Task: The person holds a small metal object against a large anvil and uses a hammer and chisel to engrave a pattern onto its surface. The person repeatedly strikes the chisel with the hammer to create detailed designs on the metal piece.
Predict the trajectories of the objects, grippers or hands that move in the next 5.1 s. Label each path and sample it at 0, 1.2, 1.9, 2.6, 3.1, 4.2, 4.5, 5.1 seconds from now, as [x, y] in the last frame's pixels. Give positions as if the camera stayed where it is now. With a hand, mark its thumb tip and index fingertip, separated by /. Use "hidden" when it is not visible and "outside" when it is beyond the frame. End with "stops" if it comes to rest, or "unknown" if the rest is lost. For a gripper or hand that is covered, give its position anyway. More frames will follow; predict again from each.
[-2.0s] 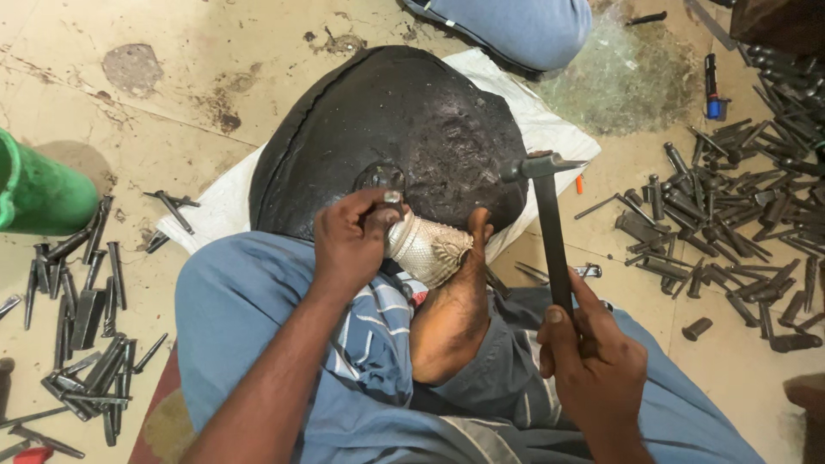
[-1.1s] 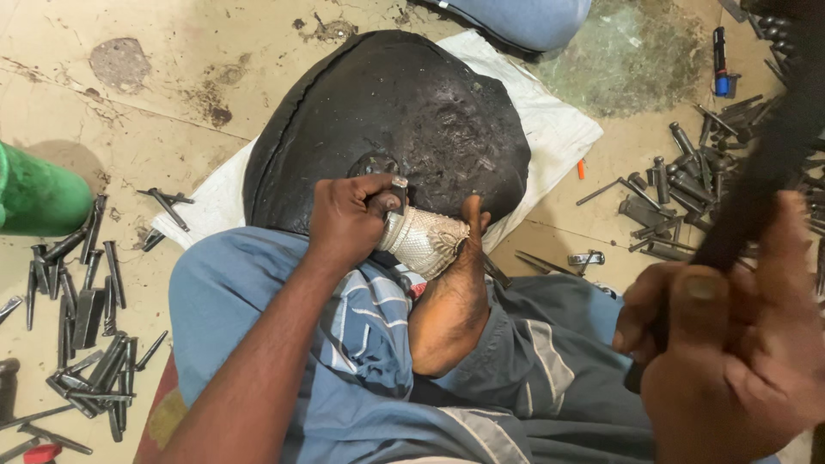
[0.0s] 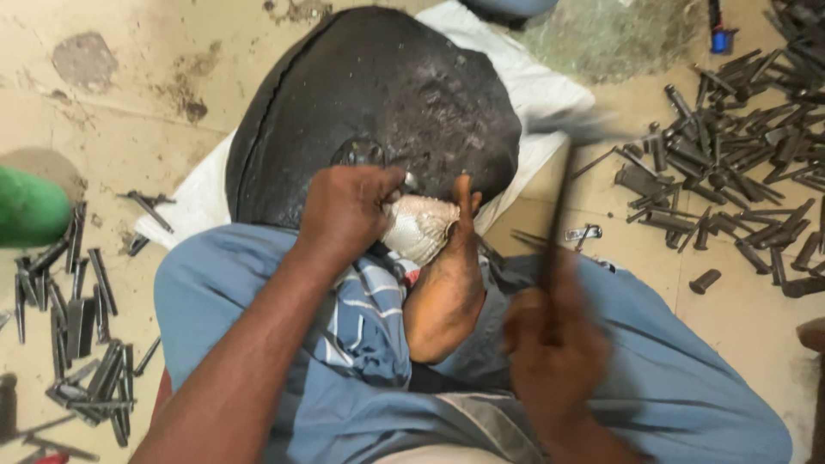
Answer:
black-handled hammer: [558, 219] [505, 229] [667, 67] [552, 163] [468, 230] [522, 238] [510, 229] [501, 181]
small steel chisel: [406, 180] [382, 158] [377, 162] [389, 169] [405, 176] [354, 137] [356, 160] [342, 139]
engraved silver piece: [419, 228] [419, 228] [419, 228] [419, 228] [419, 228] [419, 228] [418, 230] [426, 204]
left hand: [390, 206]/[403, 179] [376, 174]/[373, 160] [372, 180]/[372, 161] [377, 181]/[383, 162] [385, 193]/[405, 173] [356, 145]/[349, 134] [364, 172]/[354, 161] [345, 132]/[348, 136]
right hand: [539, 292]/[559, 248] [502, 299]/[518, 252] [622, 226]/[644, 167] [546, 244]/[555, 198] [478, 297]/[487, 251] [490, 298]/[494, 290] [477, 281]/[481, 266] [467, 222]/[475, 203]

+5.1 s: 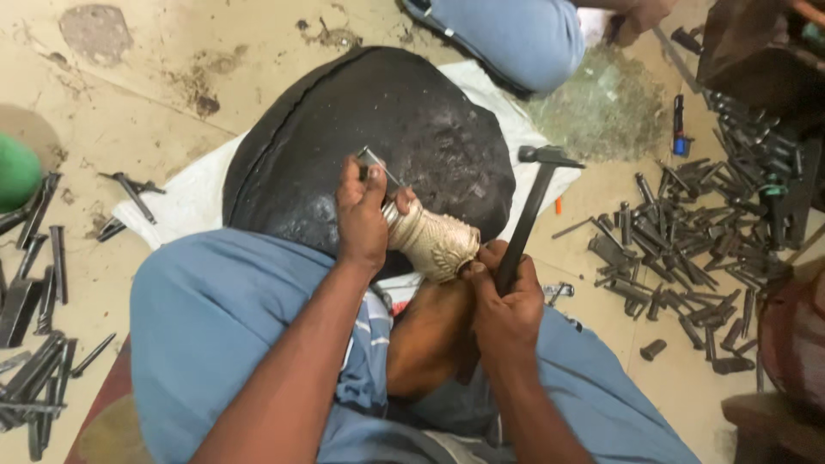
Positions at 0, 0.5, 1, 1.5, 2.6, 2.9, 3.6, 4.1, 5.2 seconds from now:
black-handled hammer: [521, 232] [549, 279] [560, 280] [643, 247] [604, 239] [665, 236] [554, 229] [548, 279] [523, 289]
small steel chisel: [378, 165] [407, 182] [421, 203] [425, 205] [428, 196] [422, 190] [427, 201] [439, 213] [425, 191]
left hand: [383, 159]/[384, 164] [403, 196]/[411, 182] [414, 214]/[420, 198] [417, 214]/[423, 196] [417, 211]/[421, 190] [414, 206]/[416, 185] [417, 211]/[422, 193] [416, 227]/[438, 204] [418, 202]/[423, 186]
right hand: [482, 265]/[492, 248] [522, 327]/[525, 323] [560, 352]/[576, 302] [635, 357]/[662, 303] [603, 337]/[620, 299] [650, 325]/[677, 275] [565, 325]/[569, 285] [538, 330]/[556, 288] [516, 349]/[531, 312]

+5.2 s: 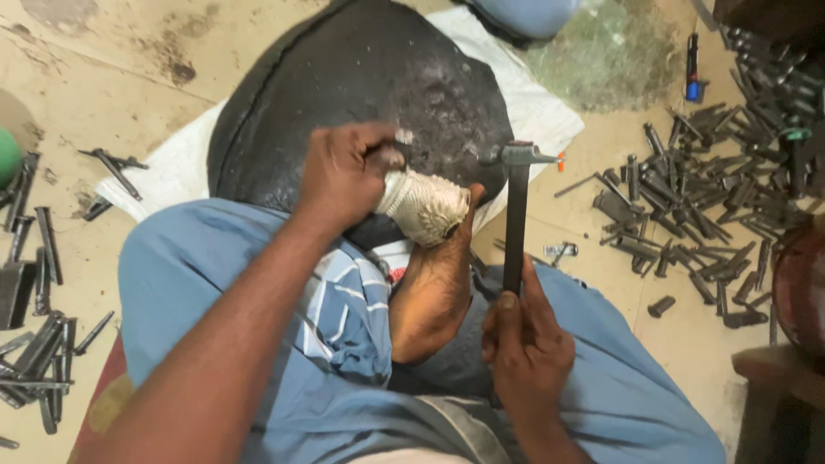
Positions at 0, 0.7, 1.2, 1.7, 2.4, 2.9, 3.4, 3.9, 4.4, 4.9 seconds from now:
black-handled hammer: [514, 238] [613, 131] [569, 152] [565, 186] [488, 236] [491, 240] [529, 216] [476, 187] [552, 152] [580, 107]
small steel chisel: [404, 138] [392, 140] [400, 140] [413, 151] [434, 165] [430, 156] [396, 137] [398, 140] [402, 119] [402, 125]
left hand: [396, 150]/[400, 132] [386, 155]/[392, 139] [390, 157]/[391, 139] [400, 164]/[406, 148] [415, 173]/[424, 170] [402, 161]/[421, 151] [389, 151]/[393, 131] [387, 148]/[394, 130] [396, 137]/[397, 123] [394, 138]/[402, 123]
right hand: [508, 302]/[524, 262] [612, 249]/[624, 190] [562, 246]/[571, 182] [551, 268]/[579, 217] [494, 299]/[512, 262] [489, 301]/[503, 265] [527, 285]/[540, 243] [509, 252]/[515, 205] [567, 235]/[576, 187] [604, 206]/[615, 157]

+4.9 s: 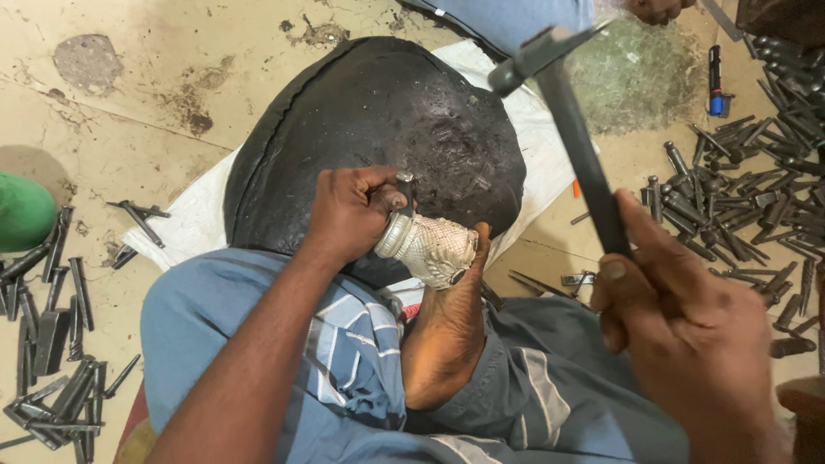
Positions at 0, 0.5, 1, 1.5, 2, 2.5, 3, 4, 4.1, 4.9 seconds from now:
black-handled hammer: [586, 168] [526, 212] [639, 204] [506, 262] [495, 268] [534, 254] [548, 202] [611, 151] [628, 172] [538, 250]
small steel chisel: [405, 180] [410, 185] [421, 190] [435, 197] [447, 205] [399, 162] [403, 175] [417, 182] [418, 183] [438, 198]
left hand: [397, 194]/[404, 179] [400, 192]/[403, 173] [411, 201]/[417, 184] [414, 217]/[428, 207] [425, 210]/[426, 214] [394, 176]/[394, 160] [398, 192]/[396, 183] [405, 194]/[408, 174] [406, 194]/[411, 176] [414, 211]/[430, 202]
right hand: [617, 273]/[627, 218] [549, 278]/[538, 229] [610, 295]/[646, 243] [512, 333]/[523, 289] [498, 340]/[510, 298] [528, 330]/[545, 285] [571, 290]/[574, 239] [621, 267]/[617, 219] [620, 255]/[592, 269] [529, 328]/[543, 285]

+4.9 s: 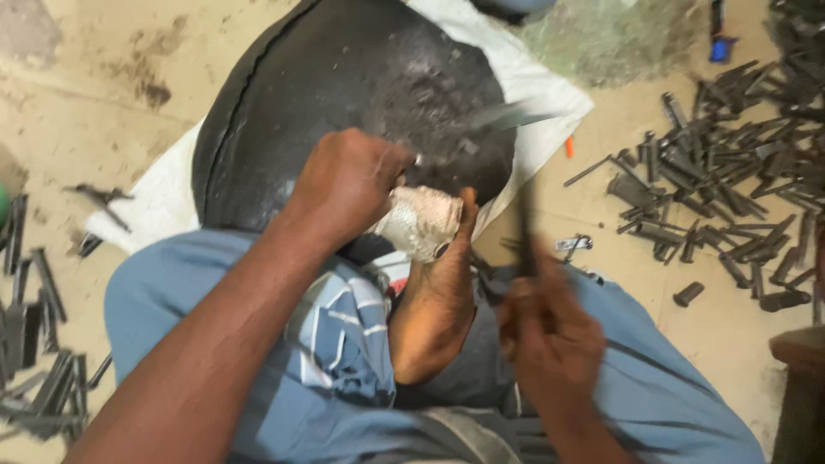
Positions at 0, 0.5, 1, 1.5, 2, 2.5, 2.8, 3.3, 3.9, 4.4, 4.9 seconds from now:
black-handled hammer: [525, 213] [492, 228] [503, 186] [457, 169] [525, 145] [445, 180] [525, 142] [540, 204] [473, 241] [503, 253] [468, 339]
small steel chisel: [415, 161] [413, 154] [373, 139] [371, 145] [364, 143] [374, 152] [377, 155] [398, 166] [403, 170] [258, 175] [287, 202]
engraved silver piece: [420, 222] [420, 222] [420, 222] [420, 222] [420, 222] [420, 222] [420, 222] [420, 222] [420, 222] [420, 222] [391, 211]
left hand: [390, 177]/[407, 166] [387, 163]/[403, 152] [368, 159]/[364, 145] [362, 162]/[366, 148] [357, 161]/[362, 148] [359, 171]/[356, 166] [361, 168]/[371, 152] [379, 189]/[392, 168] [374, 188]/[388, 171] [262, 187]/[254, 158] [299, 215]/[294, 190]
right hand: [517, 295]/[530, 249] [500, 306]/[508, 260] [531, 279]/[534, 228] [522, 234]/[513, 210] [558, 254]/[562, 202] [499, 269]/[493, 217] [511, 235]/[515, 162] [523, 293]/[530, 251] [489, 311]/[499, 265] [517, 289]/[527, 258] [380, 281]/[373, 194]

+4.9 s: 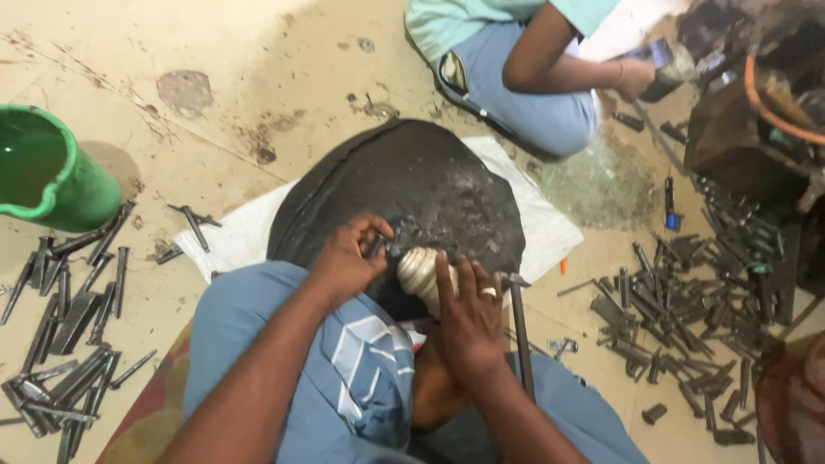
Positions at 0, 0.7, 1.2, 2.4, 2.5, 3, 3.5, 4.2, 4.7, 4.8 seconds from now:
black-handled hammer: [522, 338] [522, 338] [522, 338] [522, 338] [522, 338] [522, 338] [522, 338] [522, 338] [590, 345] [583, 337]
small steel chisel: [376, 245] hidden hidden hidden hidden hidden hidden [393, 288] [407, 271] [420, 284]
engraved silver piece: [429, 277] [435, 273] [451, 270] [446, 288] [444, 279] [447, 285] [443, 283] [455, 288] stops
left hand: [382, 257]/[384, 238] [411, 262]/[412, 234] [419, 277]/[430, 225] [426, 334]/[401, 306] [433, 328]/[405, 302] [422, 323]/[415, 294] [407, 299]/[419, 272] [394, 284]/[398, 268] [423, 286]/[422, 270] [429, 296]/[426, 280]
right hand: [426, 324]/[443, 252] [424, 308]/[451, 251] [458, 295]/[466, 249] [448, 316]/[465, 247] [454, 299]/[457, 233] [457, 297]/[451, 235] [458, 290]/[471, 248] [519, 325]/[545, 298] [582, 382]/[584, 358] [580, 389]/[586, 359]

